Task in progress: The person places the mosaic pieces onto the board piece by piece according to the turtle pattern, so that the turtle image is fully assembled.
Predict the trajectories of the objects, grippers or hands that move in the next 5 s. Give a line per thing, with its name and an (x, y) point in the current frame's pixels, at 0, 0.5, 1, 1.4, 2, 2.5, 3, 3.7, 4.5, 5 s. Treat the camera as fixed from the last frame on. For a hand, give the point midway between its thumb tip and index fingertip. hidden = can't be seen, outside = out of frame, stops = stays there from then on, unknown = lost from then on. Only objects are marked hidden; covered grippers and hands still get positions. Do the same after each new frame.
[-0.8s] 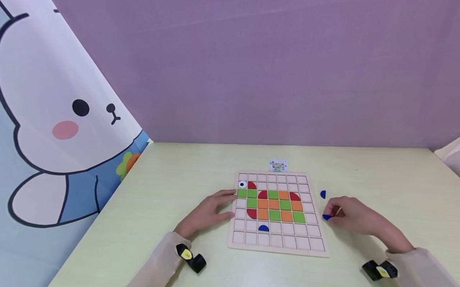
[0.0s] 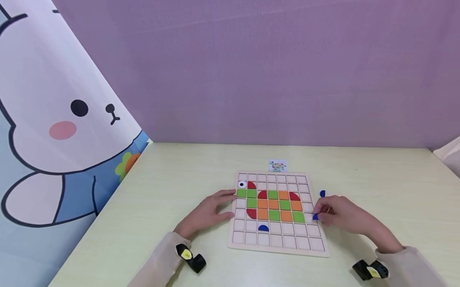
blue semicircle mosaic piece: (316, 217) (306, 223) (299, 229) (300, 231) stops
right hand: (315, 218) (306, 223) (299, 230) (299, 231) (298, 231) (306, 222) (321, 206) (322, 196) (321, 204) (316, 203)

